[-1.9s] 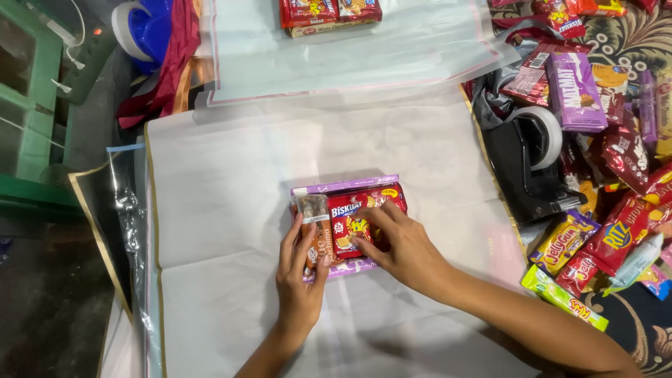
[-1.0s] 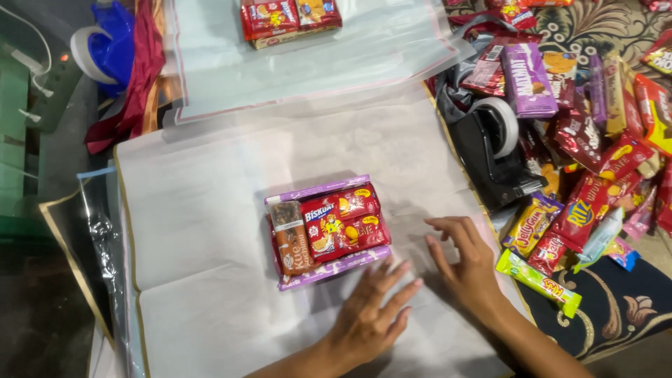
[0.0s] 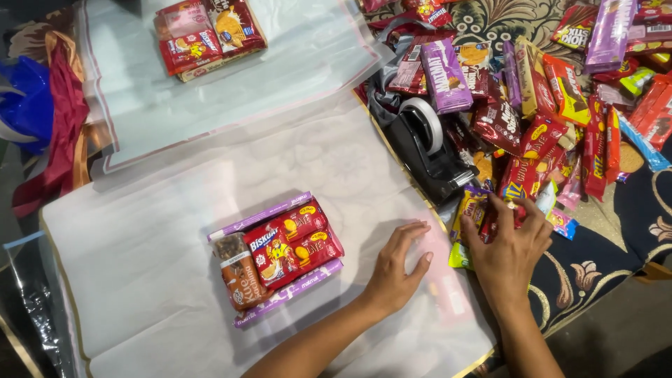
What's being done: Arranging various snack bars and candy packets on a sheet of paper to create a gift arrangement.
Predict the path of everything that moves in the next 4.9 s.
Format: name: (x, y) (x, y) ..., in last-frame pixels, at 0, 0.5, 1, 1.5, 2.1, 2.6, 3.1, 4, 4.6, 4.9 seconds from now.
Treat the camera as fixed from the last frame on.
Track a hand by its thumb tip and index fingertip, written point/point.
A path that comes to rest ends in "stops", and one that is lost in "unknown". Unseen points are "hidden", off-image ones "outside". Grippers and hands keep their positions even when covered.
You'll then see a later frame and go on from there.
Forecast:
yellow and purple JellyGum packet: (469, 213) (465, 218) (435, 231) (433, 230) (420, 225) (426, 222) (428, 226) hidden hidden hidden
pink and blue JellyGum packet: (561, 223) (561, 223) (561, 223) (564, 232) (582, 200) (433, 245) (446, 233) (313, 225) (298, 242) (302, 245)
left hand: (428, 253)/(429, 229) (433, 254)/(425, 226) (429, 252)/(422, 242) (430, 252)/(422, 242) (425, 249)/(413, 238) (405, 245)/(415, 244) (425, 252)/(421, 240) (239, 307)/(216, 282) (245, 302)/(237, 266) (243, 303)/(238, 266)
right hand: (466, 219)/(495, 197) (456, 224)/(476, 217) (518, 210)/(521, 200) (554, 231)/(565, 222) (613, 222)/(613, 217) (446, 239)/(450, 220) (434, 238)/(470, 205) (314, 227)/(307, 190) (297, 250)/(294, 217) (297, 268)/(296, 220)

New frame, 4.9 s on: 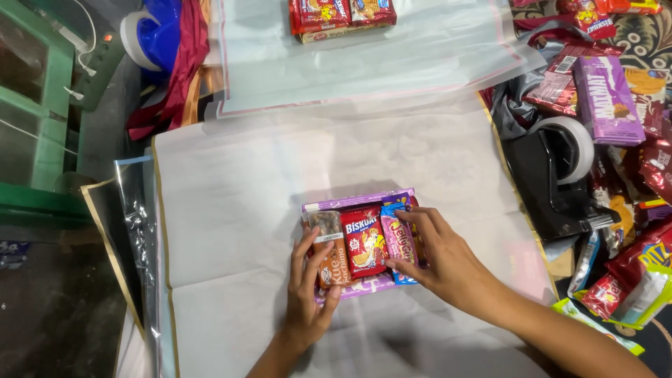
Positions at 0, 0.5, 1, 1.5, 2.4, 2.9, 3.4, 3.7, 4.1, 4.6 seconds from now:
pink and blue JellyGum packet: (399, 244) (400, 244) (411, 234) (403, 232) (403, 233) (402, 236) (399, 235) (400, 235) (399, 245) (396, 238)
left hand: (336, 286)/(331, 246) (335, 286)/(332, 246) (335, 286)/(332, 245) (335, 285)/(332, 245) (335, 285)/(332, 245) (335, 284)/(332, 245) (331, 290)/(328, 249) (321, 288)/(333, 273) (369, 313)/(371, 271) (369, 310)/(370, 272)
right hand: (390, 265)/(397, 216) (394, 272)/(399, 214) (410, 248)/(404, 207) (403, 265)/(398, 206) (411, 265)/(399, 212) (414, 261)/(398, 217) (405, 262)/(395, 215) (401, 256)/(390, 224) (387, 242)/(366, 212) (389, 240)/(367, 232)

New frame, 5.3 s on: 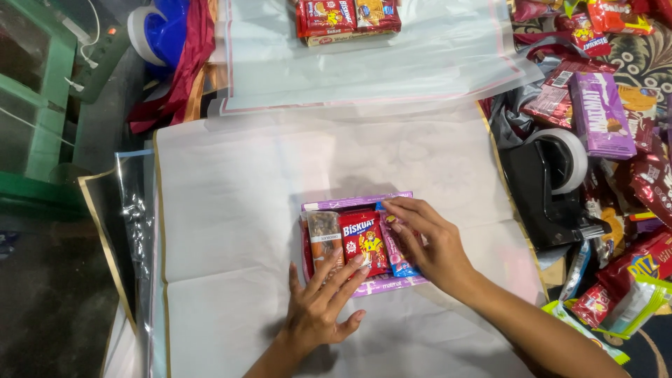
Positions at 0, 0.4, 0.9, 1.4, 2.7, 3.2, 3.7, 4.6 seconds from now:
left hand: (366, 310)/(367, 271) (312, 294)/(315, 257) (309, 278)/(316, 239) (308, 277)/(316, 238) (317, 274)/(312, 249) (336, 312)/(288, 226) (333, 306)/(288, 223) (325, 278)/(322, 240)
right hand: (398, 225)/(384, 207) (410, 218)/(416, 216) (426, 220)/(415, 215) (496, 163)/(515, 170) (403, 268)/(407, 247) (408, 204)/(393, 182) (406, 201)/(390, 197) (393, 262)/(378, 218)

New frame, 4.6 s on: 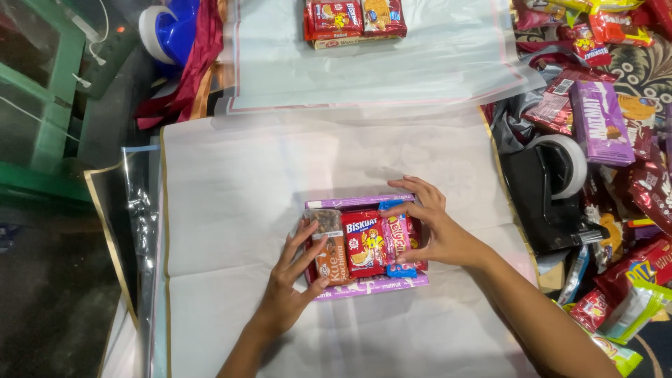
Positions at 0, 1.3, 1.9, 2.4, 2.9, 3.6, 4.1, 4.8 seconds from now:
dark red Marie Susu biscuit packet: (651, 190) (651, 190) (651, 190) (651, 194) outside outside outside outside
left hand: (327, 276)/(325, 239) (488, 348)/(508, 317) (562, 272)/(568, 244) (559, 270)/(565, 253) (559, 271)/(563, 261) stops
right hand: (394, 261)/(381, 218) (497, 245)/(494, 225) outside/(671, 221) (654, 232)/(665, 194) outside outside (642, 235)/(633, 227) (641, 229)/(650, 210)

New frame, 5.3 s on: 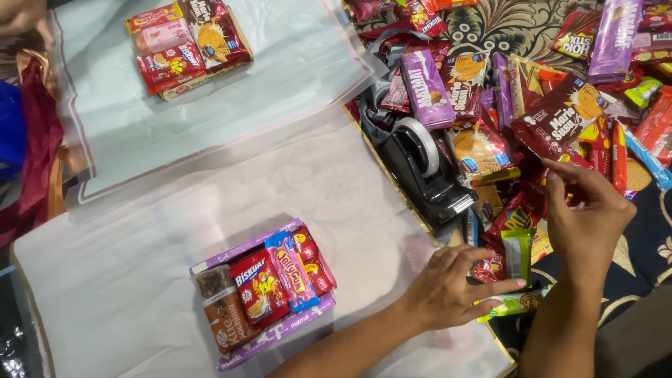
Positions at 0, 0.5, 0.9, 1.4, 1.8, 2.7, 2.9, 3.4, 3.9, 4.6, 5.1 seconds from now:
red JellyGum packet: (488, 267) (487, 270) (465, 242) (433, 227) (437, 222) (445, 218) (444, 216) (442, 214) (364, 261) (288, 274) (291, 273)
lime green and white snack packet: (517, 255) (522, 244) (576, 150) (484, 130) stops
left hand: (498, 304)/(519, 282) (472, 274)/(486, 273) (476, 280)/(449, 260) (425, 239)/(402, 220) (427, 235)/(403, 217) (412, 231)/(400, 208) (394, 225)/(379, 206) (418, 293)/(410, 255) (265, 361)/(245, 333) (204, 337)/(208, 301) (214, 331)/(208, 301)
right hand: (558, 172)/(546, 162) (512, 208)/(512, 198) (639, 172)/(623, 175) (504, 186)/(489, 178) (454, 227)/(460, 224) (455, 224)/(443, 204) (454, 223)/(444, 202) (453, 221)/(446, 199) (379, 261)/(367, 236) (288, 272)/(280, 256) (291, 286)/(285, 264)

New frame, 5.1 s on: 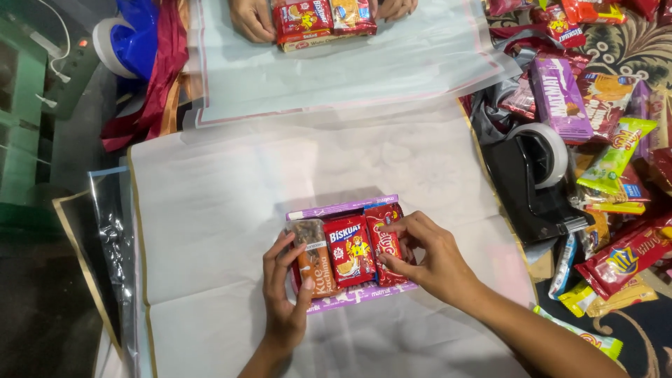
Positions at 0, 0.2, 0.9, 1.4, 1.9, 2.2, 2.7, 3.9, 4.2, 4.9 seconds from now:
yellow and purple JellyGum packet: hidden hidden hidden hidden (373, 245) (373, 245) (373, 245) (373, 245) (403, 233) (490, 258)
pink and blue JellyGum packet: (371, 247) (371, 247) (371, 247) (371, 247) (391, 243) (390, 244) (381, 244) (392, 239) (422, 228) (490, 260)
red JellyGum packet: (387, 245) (388, 245) (396, 246) (393, 242) (409, 240) (408, 241) (400, 244) (409, 242) (437, 231) (515, 266)
left hand: (307, 278)/(303, 249) (307, 278)/(303, 249) (307, 278)/(303, 249) (307, 278)/(305, 249) (308, 277)/(304, 249) (308, 277)/(305, 249) (307, 278)/(305, 249) (301, 282)/(299, 249) (287, 302)/(281, 280) (513, 320)/(490, 261)
right hand: (383, 257)/(383, 234) (385, 256)/(385, 233) (397, 251)/(400, 230) (384, 262)/(401, 239) (400, 254)/(412, 233) (399, 253)/(413, 232) (394, 253)/(402, 218) (400, 241)/(397, 227) (429, 230)/(414, 217) (506, 267)/(511, 219)

